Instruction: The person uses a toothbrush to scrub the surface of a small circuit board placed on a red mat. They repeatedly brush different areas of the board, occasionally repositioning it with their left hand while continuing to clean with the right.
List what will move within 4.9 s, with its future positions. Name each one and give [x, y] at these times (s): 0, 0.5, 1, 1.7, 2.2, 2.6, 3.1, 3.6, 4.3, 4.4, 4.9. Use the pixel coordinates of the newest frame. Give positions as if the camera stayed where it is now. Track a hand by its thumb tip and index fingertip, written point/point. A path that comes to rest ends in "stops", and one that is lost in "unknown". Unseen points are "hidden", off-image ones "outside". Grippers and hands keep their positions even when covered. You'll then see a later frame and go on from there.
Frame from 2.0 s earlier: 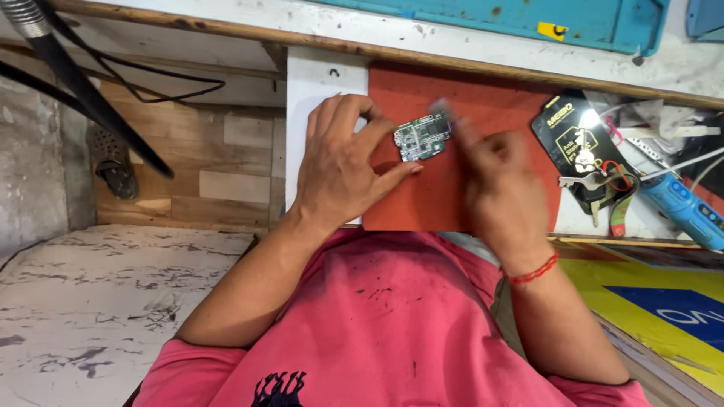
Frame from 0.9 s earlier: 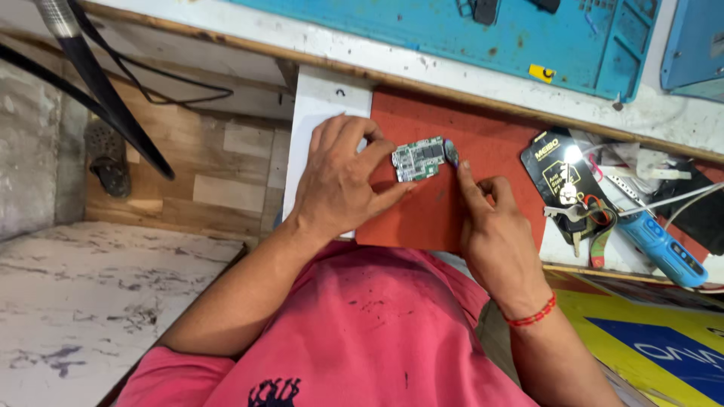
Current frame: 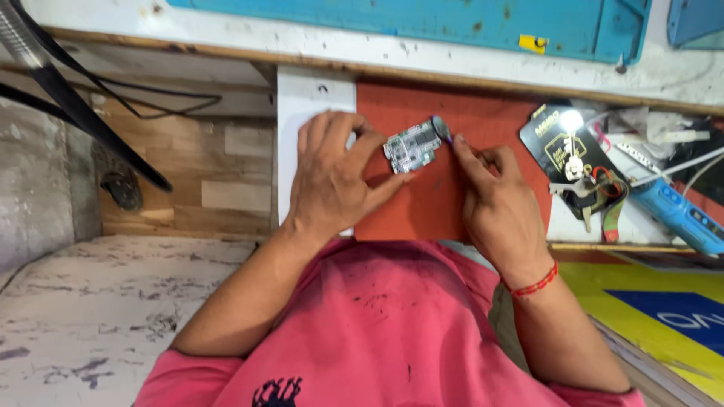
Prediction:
purple toothbrush: [449, 138] [425, 148] [422, 152] [419, 152] [438, 143] [415, 161] [404, 171] [422, 154] [412, 153] [431, 128] [398, 147]
right hand: [476, 180]/[454, 138] [463, 198]/[433, 154] [458, 196]/[431, 155] [462, 195]/[429, 156] [468, 185]/[447, 141] [452, 208]/[421, 163] [456, 196]/[411, 167] [460, 195]/[428, 153] [451, 193]/[416, 152] [467, 172]/[440, 129] [447, 192]/[412, 146]

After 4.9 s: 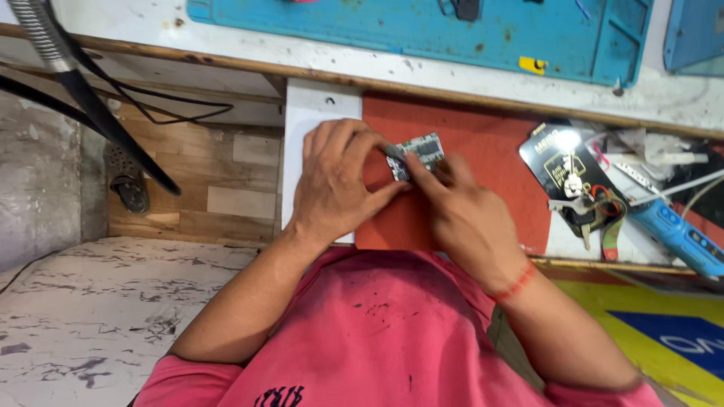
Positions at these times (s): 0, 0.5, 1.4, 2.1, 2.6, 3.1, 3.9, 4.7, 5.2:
purple toothbrush: [402, 158] [444, 139] [434, 161] [415, 170] [366, 169] [390, 221] [385, 158] [372, 146] [374, 144]
small green circuit board: [416, 155] [415, 158] [417, 157] [426, 157] [413, 172] [413, 172] [413, 155] [398, 158] [398, 158]
left hand: [404, 191]/[384, 151] [407, 190]/[385, 146] [404, 183]/[385, 144] [406, 184]/[386, 153] [380, 179]/[397, 193] [372, 236]/[391, 206] [342, 192]/[367, 152] [350, 190]/[368, 161] [349, 197]/[362, 154]
right hand: [448, 204]/[416, 158] [479, 182]/[453, 137] [460, 202]/[440, 158] [449, 208]/[419, 169] [417, 208]/[431, 168] [453, 210]/[417, 194] [424, 170]/[430, 129] [426, 161]/[417, 130] [426, 160]/[421, 130]

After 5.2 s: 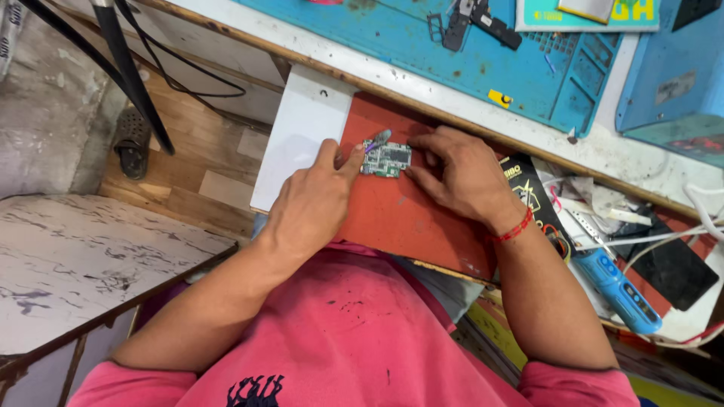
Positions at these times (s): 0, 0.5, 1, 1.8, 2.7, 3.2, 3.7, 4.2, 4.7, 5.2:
purple toothbrush: [369, 147] [378, 173] [374, 173] [364, 162] [357, 150] [366, 158] [369, 172] [366, 168] [360, 164] [363, 162]
left hand: [336, 189]/[357, 154] [359, 204]/[369, 168] [338, 200]/[355, 164] [330, 203]/[352, 168] [328, 194]/[349, 161] [337, 192]/[354, 163] [326, 193]/[352, 161] [329, 193]/[356, 160] [329, 194]/[350, 161] [325, 193]/[346, 155]
right hand: [412, 172]/[412, 145] [409, 169]/[410, 145] [406, 167]/[406, 145] [407, 173]/[401, 144] [411, 168]/[406, 140] [412, 165]/[405, 140] [409, 165]/[401, 137] stops

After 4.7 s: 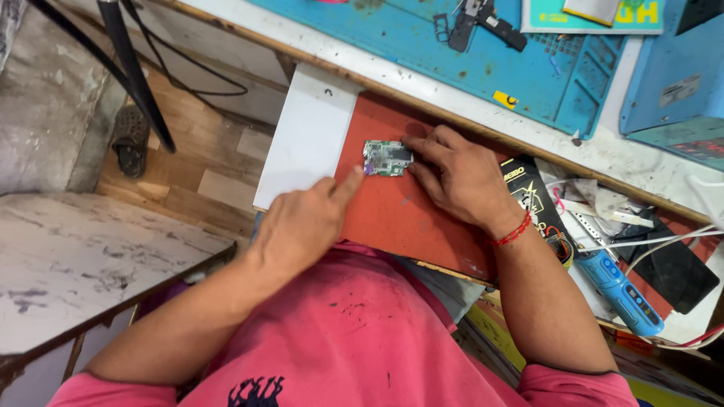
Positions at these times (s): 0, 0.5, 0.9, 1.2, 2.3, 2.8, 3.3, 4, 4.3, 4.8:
purple toothbrush: [369, 168] [371, 166] [384, 185] [378, 175] [385, 168] [385, 175] [368, 164] [361, 150] [370, 162] [364, 171]
left hand: [337, 198]/[359, 166] [334, 196]/[355, 159] [338, 208]/[363, 172] [338, 197]/[360, 161] [353, 202]/[376, 166] [351, 213]/[371, 177] [334, 206]/[360, 168] [329, 196]/[351, 159] [339, 209]/[361, 176] [337, 215]/[351, 174]
right hand: [413, 171]/[407, 142] [414, 168]/[410, 141] [415, 171]/[409, 143] [415, 173]/[408, 143] [413, 179]/[415, 138] [416, 172]/[415, 142] [416, 174]/[416, 145] [416, 170]/[414, 144] [416, 172]/[414, 147] [417, 183]/[412, 158]

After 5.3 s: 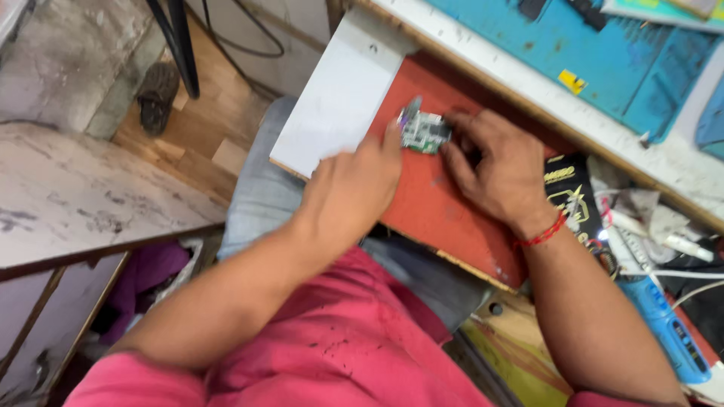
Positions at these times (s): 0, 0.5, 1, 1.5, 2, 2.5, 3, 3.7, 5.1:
purple toothbrush: [403, 120] [397, 141] [397, 115] [397, 116] [397, 112] [420, 151] [428, 115] [392, 115] [390, 126]
small green circuit board: [424, 131] [424, 127] [424, 123] [424, 126] [420, 125] [417, 125] [417, 115] [421, 123] [418, 121]
left hand: [378, 161]/[385, 124] [365, 181]/[381, 141] [358, 156]/[375, 115] [362, 165]/[385, 118] [359, 165]/[382, 120] [398, 183]/[406, 148] [397, 153]/[409, 117] [351, 153]/[379, 117] [347, 161]/[375, 125]
right hand: [447, 149]/[448, 119] [448, 143]/[450, 116] [447, 138]/[449, 110] [448, 142]/[451, 112] [448, 142]/[448, 113] [448, 141]/[449, 112] [449, 135]/[450, 101] [448, 139]/[450, 111] [443, 142]/[449, 110]

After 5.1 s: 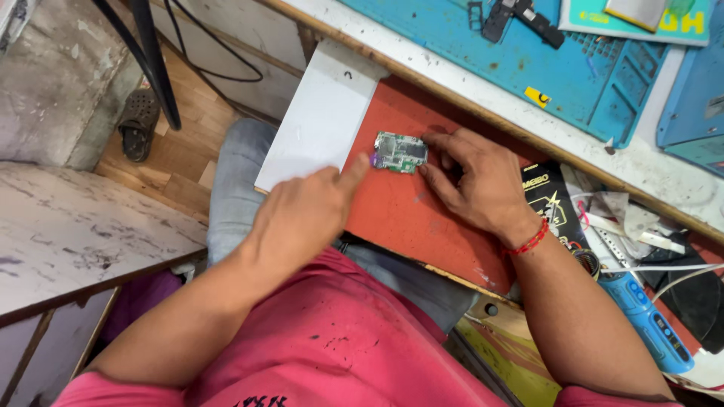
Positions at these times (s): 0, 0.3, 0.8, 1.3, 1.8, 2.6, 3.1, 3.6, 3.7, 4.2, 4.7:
purple toothbrush: [374, 159] [375, 144] [380, 162] [378, 161] [377, 171] [378, 144] [384, 144] [404, 177] [406, 148] [420, 177] [463, 172]
small green circuit board: [400, 153] [399, 152] [399, 154] [400, 151] [403, 151] [401, 154] [400, 158] [401, 156] [403, 154] [398, 151] [419, 152]
left hand: [335, 196]/[360, 159] [346, 188]/[362, 153] [344, 197]/[367, 162] [339, 197]/[363, 157] [343, 211]/[361, 165] [343, 196]/[363, 157] [352, 196]/[372, 155] [375, 211]/[394, 169] [372, 193]/[384, 158] [402, 176]/[409, 145] [404, 181]/[404, 133]
right hand: [426, 171]/[429, 141] [427, 169]/[426, 141] [424, 170]/[424, 142] [426, 168]/[425, 139] [429, 166]/[429, 138] [427, 170]/[428, 142] [429, 172]/[425, 145] [432, 171]/[433, 139] [431, 168]/[431, 135] [424, 179]/[407, 164] [461, 200]/[472, 156]

